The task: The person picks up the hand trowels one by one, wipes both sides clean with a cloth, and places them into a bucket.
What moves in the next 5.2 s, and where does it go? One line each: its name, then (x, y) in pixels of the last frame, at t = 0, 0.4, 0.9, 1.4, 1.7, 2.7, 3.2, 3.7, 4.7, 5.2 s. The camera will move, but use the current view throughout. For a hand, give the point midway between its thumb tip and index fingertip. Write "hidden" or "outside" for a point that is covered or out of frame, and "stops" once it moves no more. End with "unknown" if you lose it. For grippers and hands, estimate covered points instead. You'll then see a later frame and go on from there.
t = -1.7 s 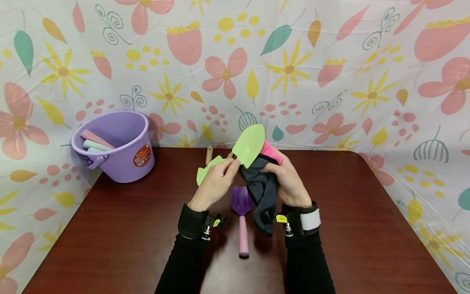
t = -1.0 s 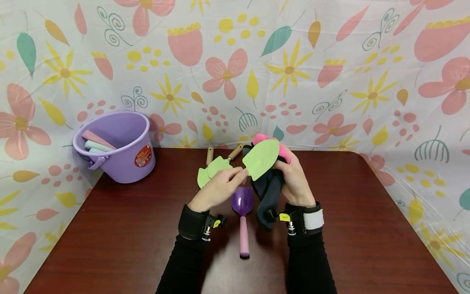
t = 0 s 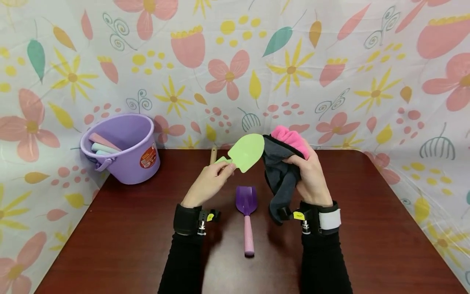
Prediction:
green trowel with wooden handle: (240, 158) (223, 154) (189, 146) (144, 129) (132, 126) hidden hidden hidden hidden (103, 151)
pink and gray cloth: (283, 166) (294, 170) (307, 176) (315, 181) (317, 188) (300, 191) stops
left hand: (242, 171) (224, 167) (186, 154) (140, 133) (126, 128) unknown
right hand: (290, 147) (296, 151) (306, 156) (318, 166) (320, 174) (308, 185) (307, 186) (310, 185) stops

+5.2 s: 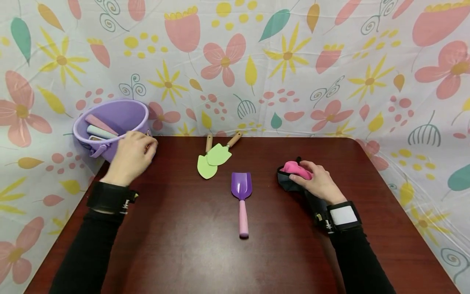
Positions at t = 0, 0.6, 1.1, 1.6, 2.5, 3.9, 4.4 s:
purple trowel with pink handle: (242, 200) (242, 200) (242, 200) (243, 199) (238, 194) (228, 150) (227, 149)
pink and gray cloth: (295, 178) (294, 178) (292, 176) (291, 177) (288, 182) (263, 156) (262, 152)
left hand: (163, 144) (224, 187) (247, 200) (252, 206) (244, 200) (235, 155) (235, 152)
right hand: (304, 170) (301, 168) (299, 169) (297, 169) (295, 176) (267, 144) (266, 139)

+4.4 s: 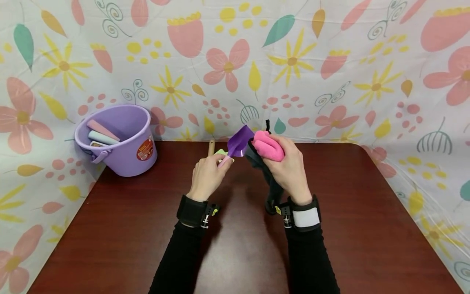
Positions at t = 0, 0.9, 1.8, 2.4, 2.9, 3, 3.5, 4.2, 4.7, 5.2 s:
purple trowel with pink handle: (230, 155) (241, 161) (250, 165) (243, 163) (240, 162) (240, 162) (241, 165) (248, 167) stops
pink and gray cloth: (266, 158) (255, 158) (276, 156) (278, 155) (256, 156) (252, 157) (251, 157) (271, 156) (285, 153) (279, 153)
left hand: (238, 159) (249, 167) (254, 174) (250, 171) (245, 170) (244, 171) (245, 173) (254, 176) stops
right hand: (270, 146) (259, 151) (282, 142) (285, 141) (262, 148) (258, 149) (256, 151) (277, 143) (295, 139) (287, 139)

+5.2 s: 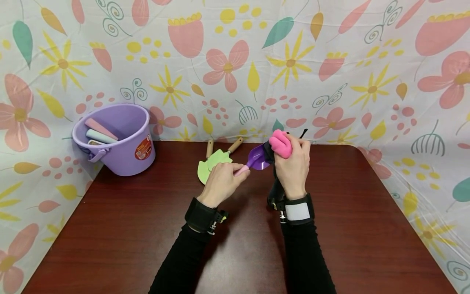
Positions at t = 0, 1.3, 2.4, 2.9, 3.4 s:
pink and gray cloth: (278, 153) (266, 154) hidden hidden hidden
right hand: (286, 139) (271, 148) unknown

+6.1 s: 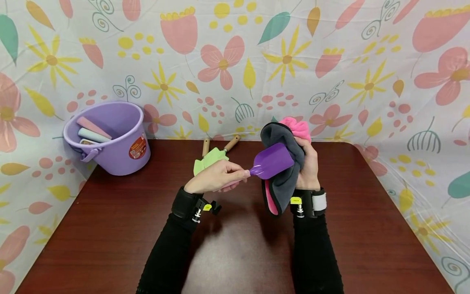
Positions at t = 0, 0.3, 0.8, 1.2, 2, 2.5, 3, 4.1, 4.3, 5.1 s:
purple trowel with pink handle: (251, 171) (249, 170) (233, 151) (238, 147) (239, 152) (241, 155) (241, 157) (223, 157) (206, 152) (91, 124)
pink and gray cloth: (284, 164) (293, 161) (279, 164) (263, 172) (267, 170) (276, 166) (282, 164) (306, 153) (305, 156) (295, 176)
left hand: (253, 181) (251, 179) (240, 160) (244, 156) (245, 162) (246, 166) (245, 169) (228, 167) (215, 160) (137, 128)
right hand: (301, 137) (308, 133) (287, 136) (270, 144) (279, 142) (284, 135) (291, 134) (315, 124) (312, 128) (295, 153)

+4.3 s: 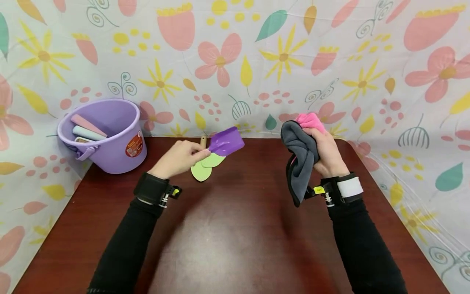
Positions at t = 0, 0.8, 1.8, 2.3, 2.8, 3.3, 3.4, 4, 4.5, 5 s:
purple trowel with pink handle: (211, 149) (123, 123) (93, 130) (105, 132) (66, 121) (68, 118) (77, 126) stops
pink and gray cloth: (302, 153) (292, 172) (287, 182) stops
left hand: (213, 158) (134, 126) (104, 137) (115, 137) (114, 137) (120, 131) (121, 129) (133, 120) (175, 138) (201, 145)
right hand: (308, 126) (291, 150) (288, 166) (287, 169) (283, 171) (285, 166) (286, 166) (291, 167) (290, 170) (288, 171)

